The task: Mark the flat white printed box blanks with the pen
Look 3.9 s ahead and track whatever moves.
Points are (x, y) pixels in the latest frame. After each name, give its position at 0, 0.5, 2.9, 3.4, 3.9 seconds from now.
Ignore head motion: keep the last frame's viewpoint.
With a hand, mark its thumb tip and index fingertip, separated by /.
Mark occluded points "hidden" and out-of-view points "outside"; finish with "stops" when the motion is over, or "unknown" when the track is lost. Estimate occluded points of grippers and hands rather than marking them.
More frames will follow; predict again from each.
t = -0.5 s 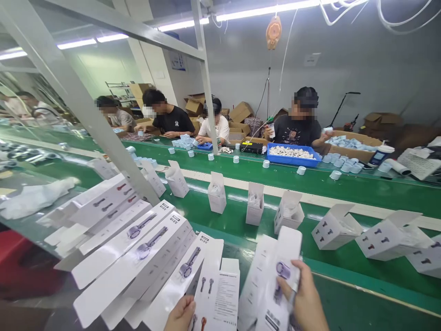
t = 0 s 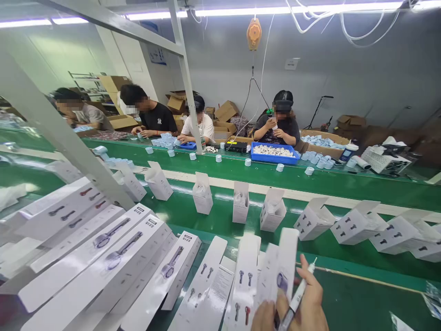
white pen: (298, 296) hidden hidden (319, 318) (331, 326)
thick stack of white box blanks: (260, 285) (247, 284) hidden (284, 284) (284, 292)

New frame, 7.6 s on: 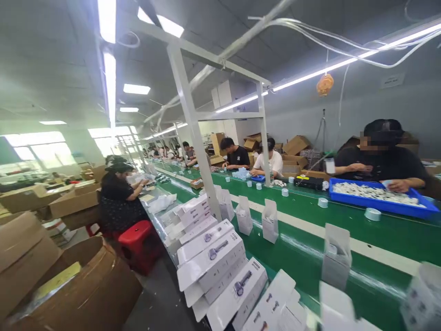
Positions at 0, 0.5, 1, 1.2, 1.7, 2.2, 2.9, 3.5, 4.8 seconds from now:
flat white printed box blank: hidden outside outside outside outside outside (283, 327) stops

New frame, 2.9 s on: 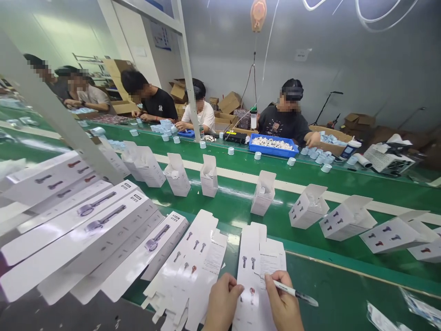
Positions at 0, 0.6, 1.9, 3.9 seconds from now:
white pen: (287, 289) (288, 292) (314, 314) (304, 302)
flat white printed box blank: (260, 278) (261, 277) (237, 278) hidden
left hand: (237, 286)/(237, 291) (241, 287)/(237, 287) (218, 264)/(218, 272) (211, 260)/(210, 271)
right hand: (269, 277)/(270, 287) (270, 277)/(271, 287) (285, 286)/(286, 300) (282, 281)/(280, 290)

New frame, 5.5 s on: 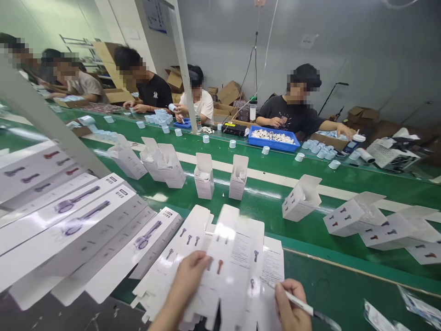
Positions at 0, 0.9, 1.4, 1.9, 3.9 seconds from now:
white pen: (303, 305) (293, 298) (296, 297) (299, 295) (308, 299)
flat white printed box blank: (225, 265) (187, 258) (187, 258) hidden hidden
flat white printed box blank: hidden (258, 271) (260, 276) (193, 257) hidden
left hand: (210, 257)/(210, 263) (239, 278)/(236, 283) (242, 278)/(237, 283) (186, 248)/(180, 249) (210, 255)/(205, 261)

